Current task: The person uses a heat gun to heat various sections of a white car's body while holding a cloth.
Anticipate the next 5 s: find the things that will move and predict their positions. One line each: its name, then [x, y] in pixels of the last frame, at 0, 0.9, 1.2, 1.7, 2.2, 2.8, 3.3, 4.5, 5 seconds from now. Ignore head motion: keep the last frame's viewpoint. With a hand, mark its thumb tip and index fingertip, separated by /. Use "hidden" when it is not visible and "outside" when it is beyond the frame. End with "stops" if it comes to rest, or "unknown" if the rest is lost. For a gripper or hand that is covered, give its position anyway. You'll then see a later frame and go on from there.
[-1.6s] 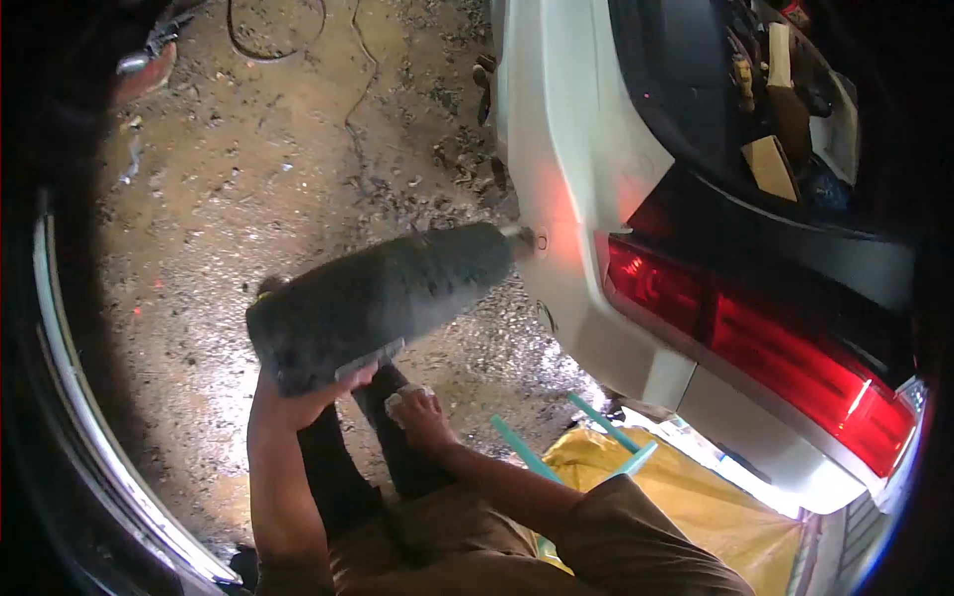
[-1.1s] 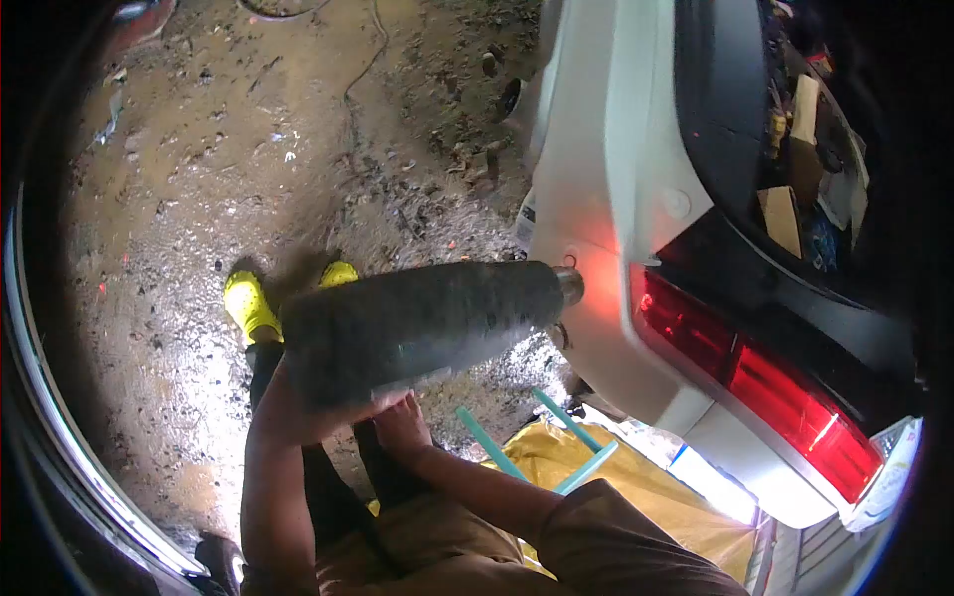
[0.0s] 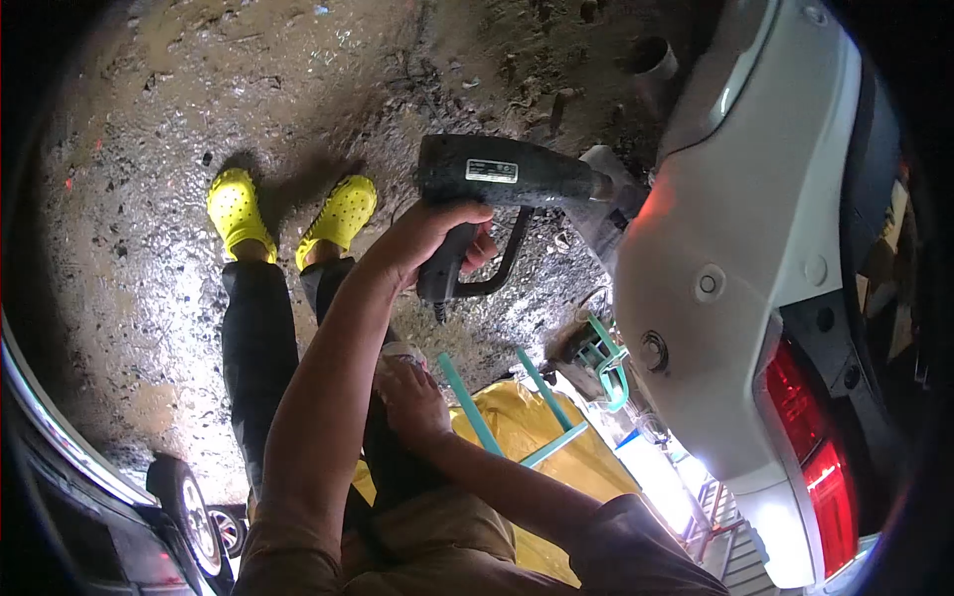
dark gray heat gun: [499, 174] [512, 175] [541, 190] [534, 195] [492, 158] [544, 227] [540, 246] [477, 364] outside
pink and white cloth: [400, 355] [418, 341] [414, 343] [406, 345] [399, 348] [378, 360] [378, 354] [369, 442] [409, 489]
left hand: [487, 210]/[488, 227] [504, 198]/[504, 210] [536, 211]/[536, 219] [533, 221]/[532, 229] [484, 194]/[487, 203] [540, 257]/[538, 256] [532, 277]/[530, 274] [443, 466]/[451, 429] outside
right hand: [391, 400]/[378, 374] [408, 386]/[400, 369] [419, 382]/[414, 362] [419, 380]/[413, 361] [403, 388]/[394, 369] [390, 415]/[398, 391] [388, 410]/[392, 381] [386, 449]/[381, 427] [488, 538]/[491, 522]

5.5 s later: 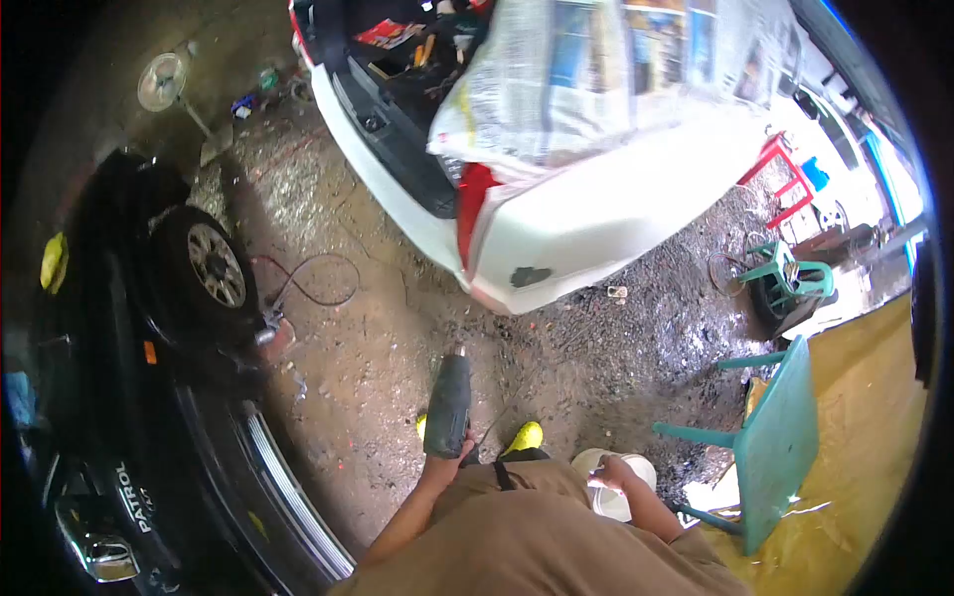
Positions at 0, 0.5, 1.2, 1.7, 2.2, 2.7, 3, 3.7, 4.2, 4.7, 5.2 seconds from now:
dark gray heat gun: [449, 404] [542, 403] [647, 377] [611, 393] [664, 378] [582, 405] [566, 419] [501, 416] [590, 386] [471, 411] [404, 374]
pink and white cloth: [589, 487] [642, 506] [625, 524] [629, 513] [633, 513] [633, 503] [637, 491] [639, 486] [642, 498] [640, 483] [583, 470]
left hand: [472, 443]/[470, 435] [562, 454]/[547, 431] [643, 432]/[631, 397] [625, 445]/[599, 412] [663, 436]/[646, 399] [600, 458]/[589, 437] [596, 450]/[589, 443] [528, 442]/[529, 427] [607, 435]/[599, 402] [490, 446]/[494, 421] [410, 399]/[426, 390]
right hand: [590, 479]/[600, 470] [642, 487]/[644, 481] [629, 503]/[631, 502] [632, 491]/[632, 489] [632, 493]/[633, 491] [628, 485]/[630, 478] [635, 474]/[636, 468] [632, 475]/[631, 466] [632, 488]/[630, 481] [629, 467]/[632, 465] [571, 465]/[563, 458]

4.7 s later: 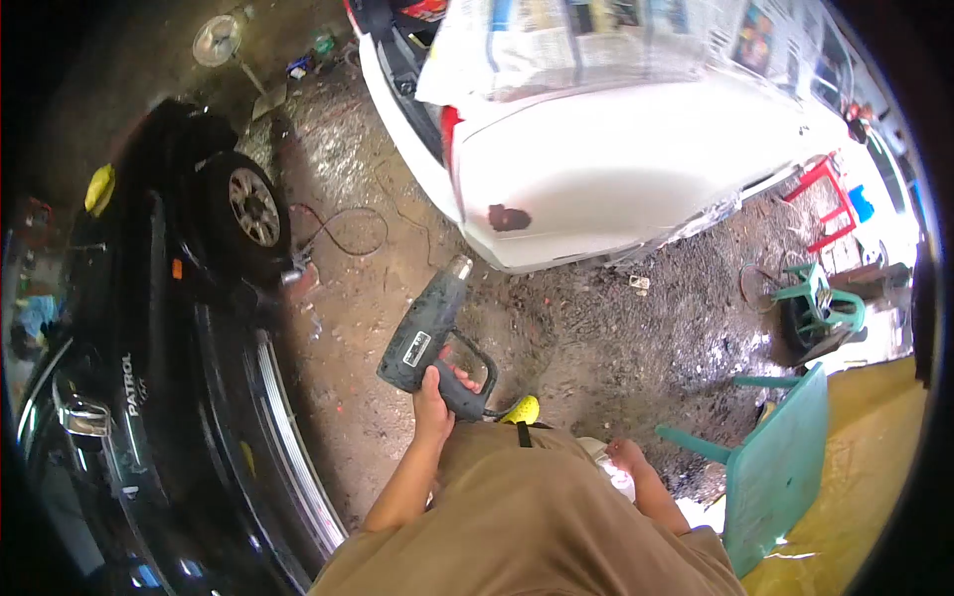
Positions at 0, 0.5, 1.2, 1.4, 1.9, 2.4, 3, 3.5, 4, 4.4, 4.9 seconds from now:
dark gray heat gun: [423, 331] [389, 305] [383, 277] [390, 282] [439, 299] [485, 291] [507, 287] [492, 323] [558, 362] [585, 362] [585, 321]
pink and white cloth: [614, 472] [548, 437] [514, 409] [510, 398] [510, 387] [510, 379] [508, 379] [476, 409] [495, 445] [544, 445] [553, 410]
left hand: [431, 365]/[448, 349] [388, 327]/[406, 322] [377, 294]/[392, 292] [384, 298]/[402, 297] [435, 312]/[450, 310] [485, 296]/[497, 298] [510, 294]/[516, 299] [489, 343]/[491, 330] [533, 396]/[541, 371] [564, 391]/[570, 369] [571, 344]/[575, 325]
right hand: [606, 452]/[610, 452] [537, 429]/[532, 421] [503, 398]/[502, 398] [499, 390]/[497, 391] [504, 377]/[507, 380] [512, 372]/[514, 377] [507, 370]/[509, 375] [473, 406]/[479, 402] [496, 427]/[501, 430] [554, 427]/[548, 429] [562, 402]/[557, 401]

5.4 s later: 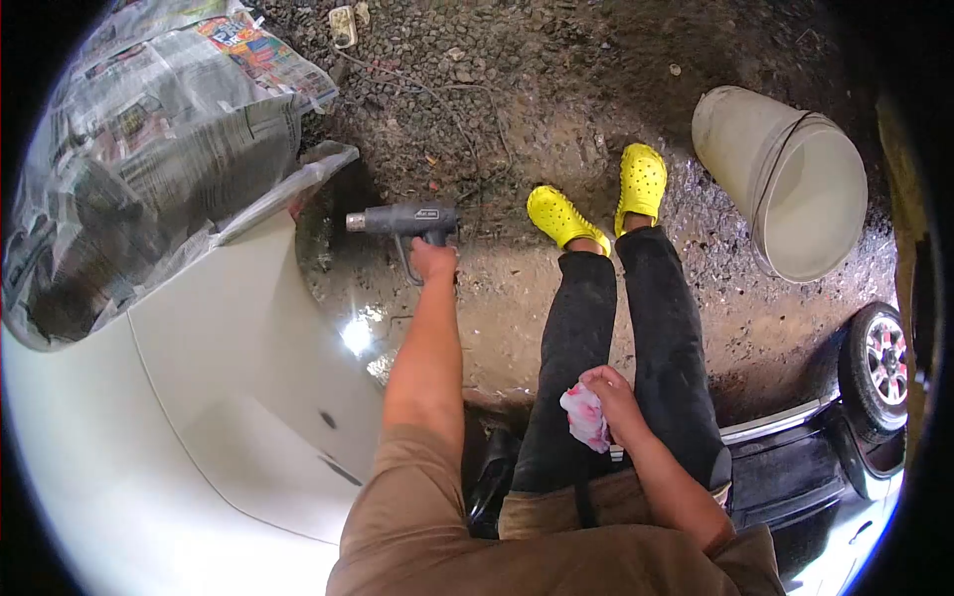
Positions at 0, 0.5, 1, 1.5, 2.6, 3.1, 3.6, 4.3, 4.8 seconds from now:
dark gray heat gun: [410, 221] [408, 223] [407, 219] [407, 224] [405, 364] [329, 526] outside outside hidden
pink and white cloth: [586, 416] [586, 412] [592, 413] [607, 418] [785, 466] [842, 478] [845, 463] [862, 444] hidden
left hand: [454, 248]/[421, 242] [452, 251]/[418, 245] [459, 245]/[423, 240] [467, 247]/[424, 243] [502, 385]/[457, 370] [466, 584]/[397, 517] outside outside unknown
right hand: [589, 380]/[584, 383] [589, 375]/[585, 379] [594, 376]/[591, 378] [607, 380]/[602, 383] [806, 433]/[799, 419] [856, 455]/[859, 434] [860, 445]/[866, 415] [878, 422]/[881, 400] unknown

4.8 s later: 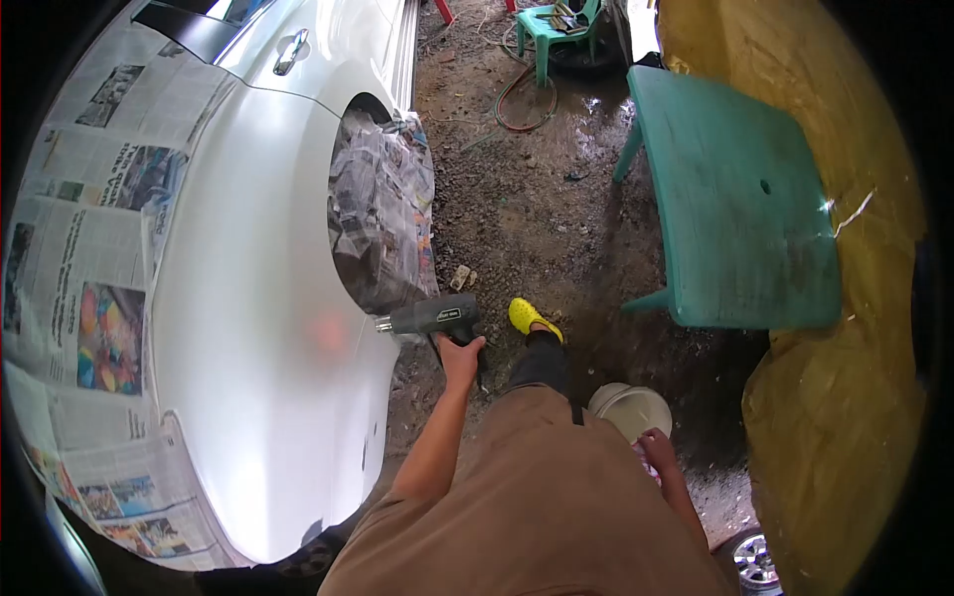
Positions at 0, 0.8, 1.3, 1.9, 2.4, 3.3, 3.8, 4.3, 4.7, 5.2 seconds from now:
dark gray heat gun: [434, 316] [415, 223] [410, 182] [412, 148] [408, 135] [393, 173] [392, 218] [393, 237] [392, 232] [390, 225]
pink and white cloth: [645, 459] [632, 253] [610, 151] [611, 130] [607, 119] [587, 115] [583, 126] stops
left hand: [481, 339]/[450, 324] [451, 239]/[424, 236] [446, 192]/[420, 193] [440, 158]/[418, 157] [440, 143]/[417, 145] [433, 162]/[408, 178] [433, 199]/[409, 222] [430, 216]/[414, 236] [423, 215]/[412, 231] [421, 210]/[411, 222]
right hand: [641, 439]/[645, 436] [625, 229]/[626, 234] [596, 136]/[599, 142] [595, 117]/[599, 122] [591, 106]/[595, 111] [569, 106]/[573, 111] [564, 117]/[568, 122] stops

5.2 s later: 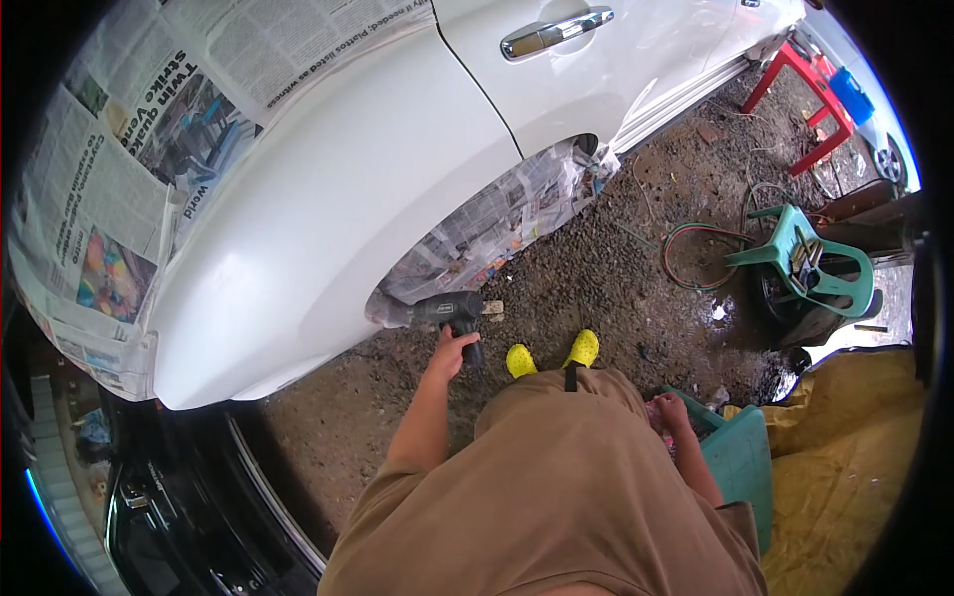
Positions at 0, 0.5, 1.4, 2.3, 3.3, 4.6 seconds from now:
dark gray heat gun: [447, 308] [449, 316] [452, 318] [454, 324] [460, 316] [519, 277]
left hand: [477, 335]/[465, 322] [475, 345]/[465, 332] [478, 349]/[468, 335] [487, 352]/[469, 340] [474, 356]/[456, 336] [503, 318]/[503, 293]

